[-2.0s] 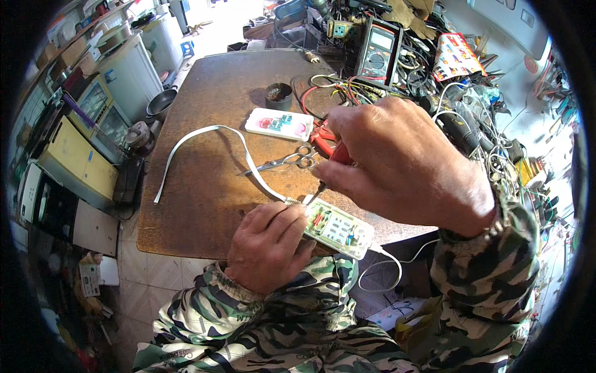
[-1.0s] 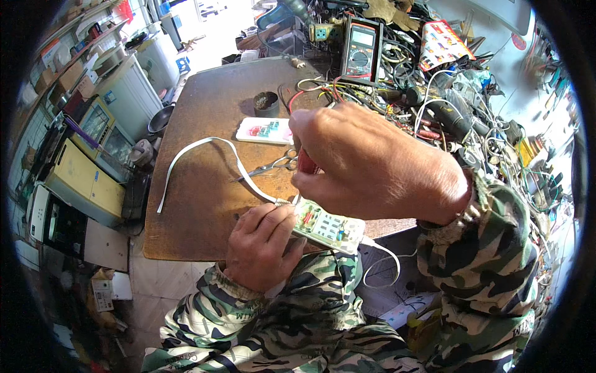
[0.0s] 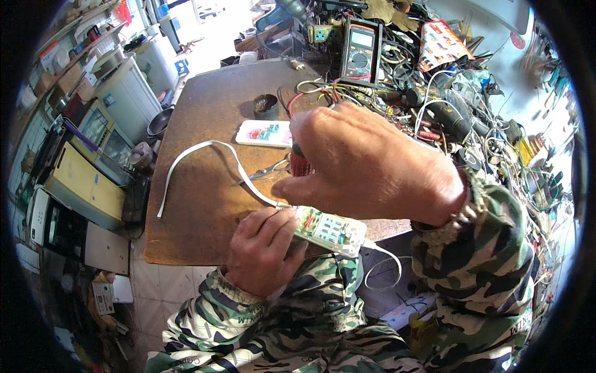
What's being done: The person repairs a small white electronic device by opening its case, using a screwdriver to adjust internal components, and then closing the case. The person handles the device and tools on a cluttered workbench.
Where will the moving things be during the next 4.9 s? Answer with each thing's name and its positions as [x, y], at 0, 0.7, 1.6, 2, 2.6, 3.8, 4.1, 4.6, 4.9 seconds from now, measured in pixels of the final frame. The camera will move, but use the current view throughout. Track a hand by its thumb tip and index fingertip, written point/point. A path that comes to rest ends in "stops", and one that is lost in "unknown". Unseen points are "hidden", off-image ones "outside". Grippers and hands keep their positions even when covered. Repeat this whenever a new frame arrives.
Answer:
red-handled screwdriver: [300, 168] [549, 232] [490, 246] [495, 230] [491, 213] [365, 198] [342, 204] stops
white corded controller body with circuit board: [329, 230] [314, 230] [300, 228] [308, 228] [324, 230] [329, 230] [321, 222] [316, 225] [316, 226]
left hand: [299, 244]/[295, 220] [278, 246]/[278, 218] [265, 241]/[265, 215] [273, 242]/[274, 214] [282, 230]/[287, 214] [295, 234]/[295, 202] [297, 234]/[287, 195] stops
right hand: [294, 167]/[317, 156] [549, 224]/[556, 220] [488, 251]/[494, 248] [492, 234]/[496, 230] [486, 216]/[488, 214] [338, 210]/[334, 208] [321, 216]/[325, 211] [317, 212]/[320, 209] [318, 212]/[320, 208]

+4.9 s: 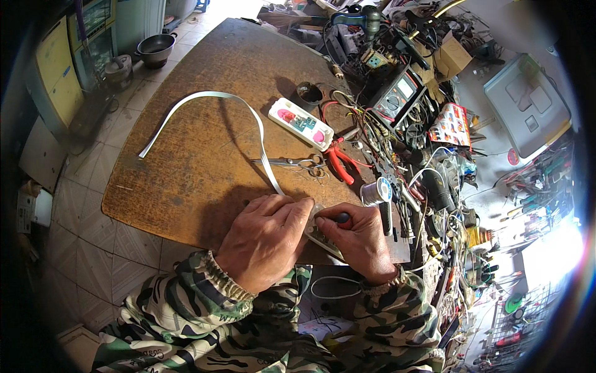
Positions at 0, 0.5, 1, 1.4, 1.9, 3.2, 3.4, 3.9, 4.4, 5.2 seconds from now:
red-handled screwdriver: [342, 220] [342, 220] [347, 223] [444, 258] [391, 232] [372, 209] [375, 204] [368, 200] [367, 202] [371, 206]
white corded controller body with circuit board: [321, 236] [321, 236] [324, 236] [336, 235] stops
left hand: [295, 238]/[309, 199] [296, 234]/[309, 199] [298, 238]/[312, 204] [299, 237]/[313, 214] [292, 234]/[308, 214] [298, 235]/[306, 215] [302, 234]/[306, 216] [304, 237]/[309, 213] [321, 241]/[328, 186] [320, 242]/[322, 188]
right hand: [318, 221]/[318, 217] [320, 223]/[319, 220] [323, 224]/[323, 220] [465, 227]/[442, 232] [389, 212]/[392, 214] [363, 203]/[381, 171] [357, 197]/[376, 177] [363, 198]/[377, 183] [364, 202]/[380, 186] [366, 207]/[385, 193]

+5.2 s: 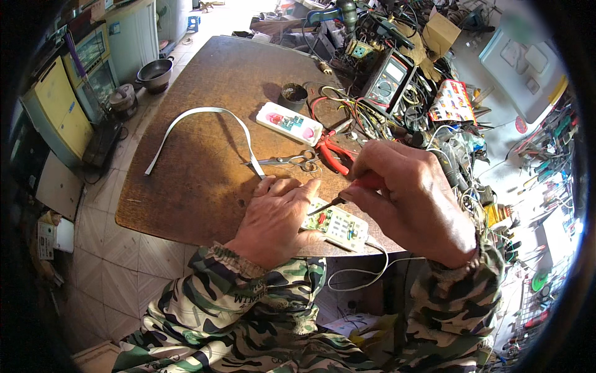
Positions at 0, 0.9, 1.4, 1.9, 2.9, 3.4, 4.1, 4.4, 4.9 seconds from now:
red-handled screwdriver: [352, 190] [351, 188] [348, 195] [353, 189] [406, 269] [408, 273] [460, 274] [456, 276] [468, 280]
left hand: [321, 234]/[315, 181] [316, 232]/[314, 183] [317, 232]/[314, 184] [313, 231]/[312, 188] [309, 234]/[317, 227] [308, 237]/[317, 228] [277, 226]/[285, 204] stops
right hand: [347, 192]/[365, 175] [341, 190]/[363, 177] [351, 196]/[362, 178] [349, 191]/[364, 175] [407, 277]/[409, 270] [410, 284]/[411, 276] [463, 279]/[468, 277] [453, 277]/[465, 276] [471, 282]/[474, 286]

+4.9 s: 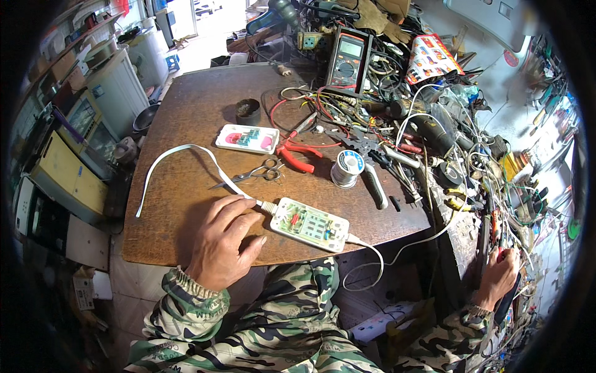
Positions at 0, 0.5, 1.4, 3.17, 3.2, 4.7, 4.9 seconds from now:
left hand: [256, 240]/[256, 216] [292, 248]/[305, 222] [291, 246]/[301, 227] [288, 243]/[296, 207] [288, 243]/[296, 208] [285, 237]/[296, 206] [291, 229]/[296, 206]
right hand: [500, 251]/[504, 255] [437, 255]/[450, 242] [333, 250]/[336, 232] [334, 250]/[338, 231] [334, 250]/[338, 231] [337, 251]/[341, 230] [344, 240]/[347, 222]

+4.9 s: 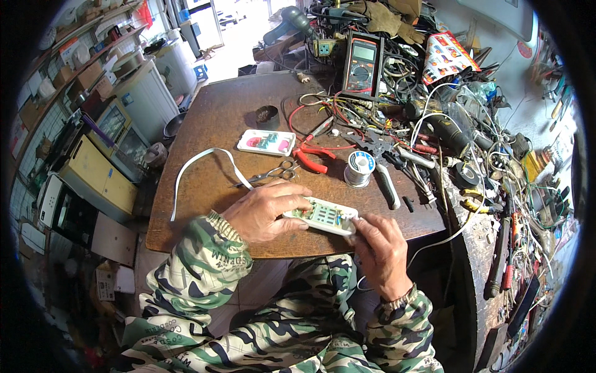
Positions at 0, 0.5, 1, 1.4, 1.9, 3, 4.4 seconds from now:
white corded controller body with circuit board: [321, 215] [327, 188] [325, 190] [326, 191] [320, 200] [316, 209] [316, 208]
left hand: [303, 227]/[308, 205] [317, 165]/[316, 177] [310, 196]/[308, 187] [302, 196]/[313, 185] [282, 202]/[300, 191] [292, 226]/[293, 183] [290, 225]/[294, 185]
right hand: [354, 239]/[356, 221] [364, 176]/[359, 192] [363, 178]/[357, 193] [364, 181]/[359, 195] [351, 212]/[349, 199] [349, 233]/[354, 208] [347, 232]/[353, 207]

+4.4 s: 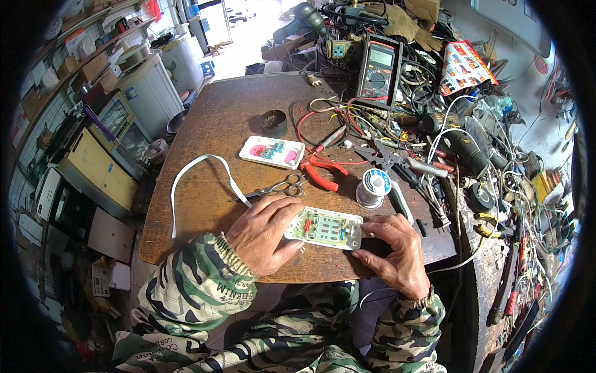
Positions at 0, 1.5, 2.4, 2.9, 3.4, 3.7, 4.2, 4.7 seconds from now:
white case cover with pink buttons: [272, 152] [272, 152] [272, 152] [272, 152] [272, 152] [273, 153] [275, 154] [284, 150]
left hand: [295, 244]/[302, 202] [294, 244]/[300, 206] [296, 243]/[300, 206] [295, 243]/[299, 205] [252, 141]/[252, 121] [260, 168]/[260, 134] [262, 169]/[265, 133] [277, 167]/[275, 131]

